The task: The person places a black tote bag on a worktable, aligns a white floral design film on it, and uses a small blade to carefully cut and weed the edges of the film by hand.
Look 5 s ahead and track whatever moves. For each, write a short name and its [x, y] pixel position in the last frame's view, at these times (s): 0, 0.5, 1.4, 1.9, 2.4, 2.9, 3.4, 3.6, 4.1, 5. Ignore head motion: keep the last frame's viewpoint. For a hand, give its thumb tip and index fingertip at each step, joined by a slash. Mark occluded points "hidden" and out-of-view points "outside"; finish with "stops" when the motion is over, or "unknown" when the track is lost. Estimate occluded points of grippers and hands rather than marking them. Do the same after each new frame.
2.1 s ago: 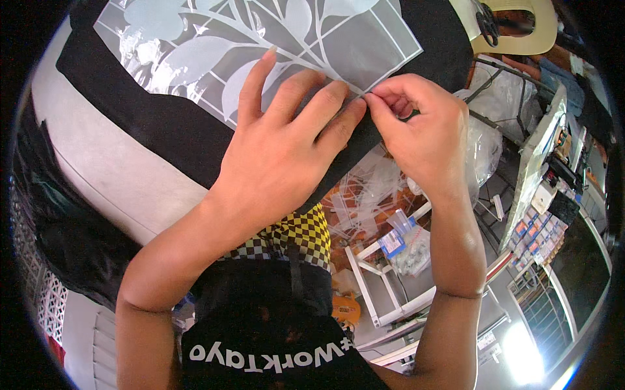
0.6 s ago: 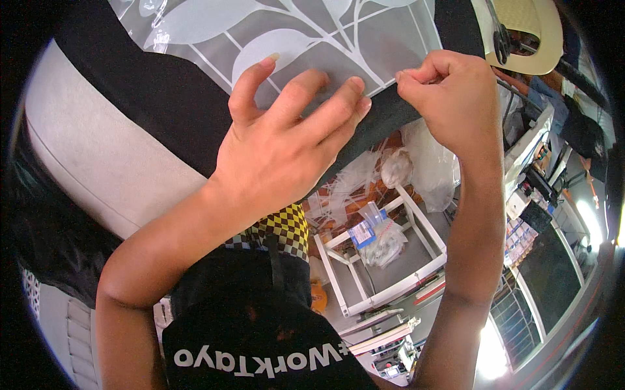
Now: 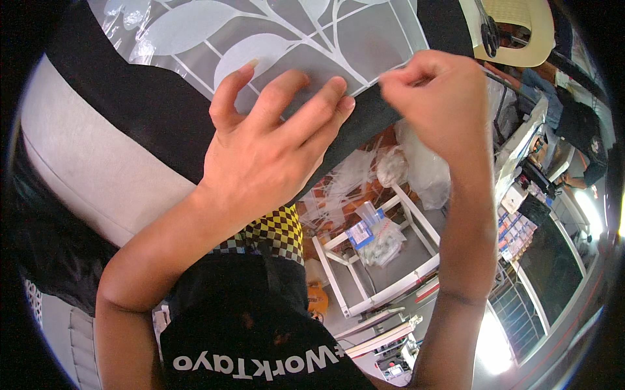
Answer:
small blade: [381, 79] [392, 69] [375, 78] [374, 77] [383, 71] [379, 72] [399, 67] [383, 74] [388, 70] hidden
left hand: [310, 137]/[344, 104] [309, 136]/[343, 102] [313, 141]/[342, 91] [313, 142]/[344, 92] [313, 139]/[345, 89] [315, 139]/[345, 88] [327, 123]/[361, 78] [346, 97]/[389, 55] [344, 108]/[370, 55] [347, 110]/[371, 55]
right hand: [389, 76]/[399, 80] [399, 71]/[408, 75] [382, 77]/[391, 82] [379, 75]/[394, 78] [384, 73]/[397, 74] [381, 74]/[398, 73] [400, 67]/[409, 66] [382, 74]/[401, 73] [386, 75]/[402, 70] [386, 81]/[409, 70]

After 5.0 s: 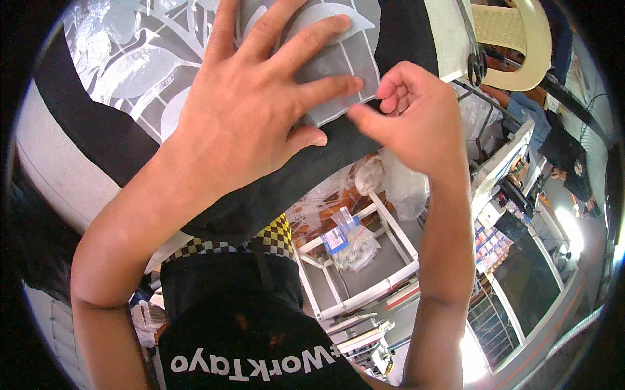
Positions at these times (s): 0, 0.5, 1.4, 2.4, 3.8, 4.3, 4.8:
black tote bag: [205, 49] [205, 49] [205, 49] [161, 28] [146, 27] stops
white floral design film: [207, 41] [207, 41] [207, 41] [156, 21] [145, 24] stops
small blade: hidden hidden hidden [275, 22] hidden [437, 9] hidden
left hand: [316, 138]/[345, 85] [322, 145]/[348, 89] [296, 139]/[354, 73] [245, 100]/[251, 10] [267, 83]/outside [204, 106]/[202, 11] [229, 76]/[193, 1]
right hand: [358, 111]/[383, 99] [358, 102]/[388, 93] [384, 79]/[393, 85] [285, 22]/[292, 11] outside [432, 18]/[442, 9] [256, 20]/[273, 7]

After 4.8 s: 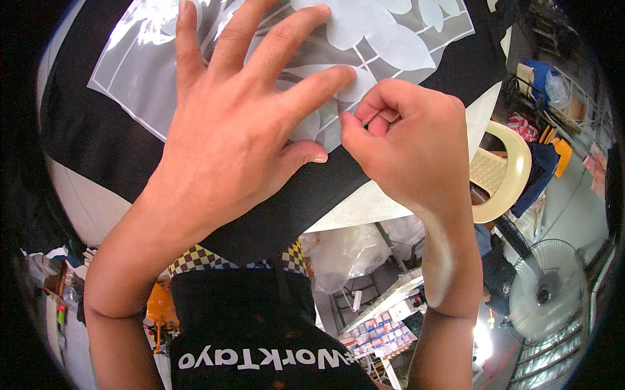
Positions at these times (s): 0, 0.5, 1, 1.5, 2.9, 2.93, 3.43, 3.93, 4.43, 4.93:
black tote bag: [278, 39] [278, 39] [256, 33] [223, 7] stops
white floral design film: [281, 37] [281, 37] [278, 33] [247, 8] stops
left hand: [310, 148]/[338, 71] [238, 127]/[230, 48] [163, 107]/[171, 54] [206, 145]/[220, 109] [220, 145]/[221, 85] [220, 144]/[218, 80] [226, 142]/[218, 69] [220, 141]/[212, 70] [179, 134]/[174, 62] [198, 122]/[223, 79]
right hand: [352, 117]/[368, 117] [401, 112]/[412, 111] [356, 92]/[361, 89] [255, 91]/[276, 106] [243, 80]/[268, 103] [245, 79]/[270, 102] [250, 76]/[269, 95] [245, 76]/[264, 99] [360, 136]/[365, 132] [347, 79]/[357, 80]

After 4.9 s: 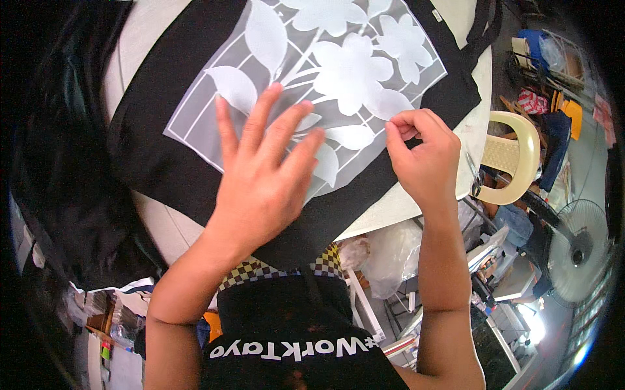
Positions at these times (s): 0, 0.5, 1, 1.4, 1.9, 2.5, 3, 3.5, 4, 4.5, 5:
left hand: [300, 163]/[318, 136] [338, 165]/[344, 139] [316, 180]/[331, 152] [355, 155]/[370, 119] stops
right hand: [387, 126]/[393, 125] [361, 119]/[370, 119] [434, 115]/[438, 117] [395, 113]/[401, 115] [391, 105]/[396, 102] [384, 112]/[391, 109] [398, 103]/[403, 102] [394, 107]/[400, 107] [391, 103]/[401, 100] [404, 96]/[408, 96] [401, 116]/[408, 116]

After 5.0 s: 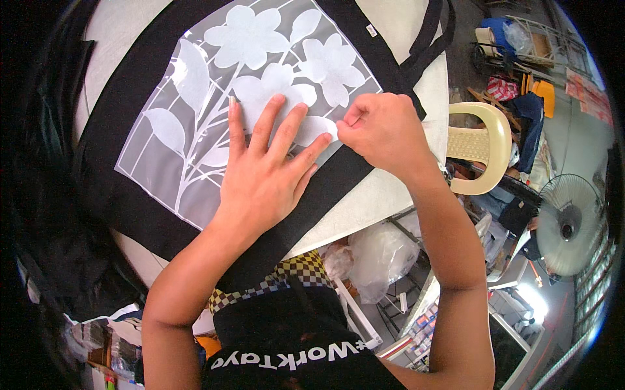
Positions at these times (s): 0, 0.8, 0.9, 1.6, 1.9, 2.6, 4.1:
black tote bag: [244, 99] [244, 99] [244, 99] [248, 88] [224, 70] [245, 65] [294, 81]
white floral design film: [244, 97] [244, 97] [244, 97] [246, 84] [221, 59] [242, 59] [286, 61]
small blade: [338, 125] hidden hidden hidden hidden hidden [353, 133]
black-handled scissors: [446, 172] [446, 172] [446, 172] [446, 172] [446, 172] [428, 212] [121, 174]
left hand: [306, 165]/[327, 137] [308, 163]/[329, 137] [307, 163]/[328, 138] [300, 164]/[323, 139] [230, 132]/[252, 104] [342, 134]/[359, 85] [322, 166]/[342, 143]
right hand: [348, 119]/[358, 118] [372, 103]/[380, 105] [365, 109]/[371, 110] [396, 87]/[405, 73] [409, 108]/[408, 102] [426, 180]/[422, 180] [364, 127]/[372, 131]

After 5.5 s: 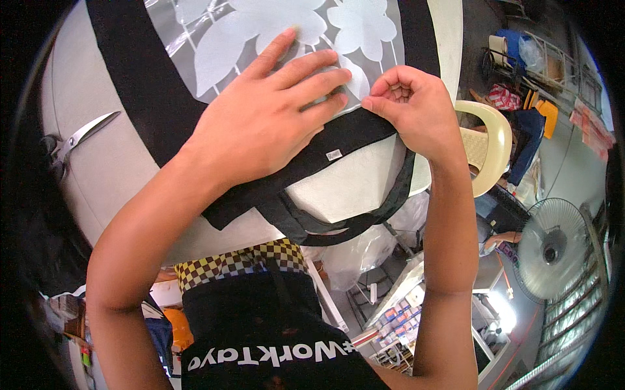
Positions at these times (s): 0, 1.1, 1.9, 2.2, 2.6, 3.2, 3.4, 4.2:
small blade: [364, 101] [347, 101] hidden hidden hidden hidden hidden [383, 92]
left hand: [308, 122]/[342, 101] [302, 118]/[345, 97] [311, 122]/[330, 92] [311, 122]/[331, 92] [311, 121]/[331, 93] [311, 121]/[334, 92] [303, 117]/[347, 92] [292, 125]/[347, 105]
right hand: [364, 101]/[372, 97] [355, 106]/[371, 94] [355, 106]/[379, 102] [352, 105]/[378, 102] [358, 108]/[381, 105] [354, 96]/[378, 93] [401, 95]/[410, 92] [383, 97]/[391, 96]

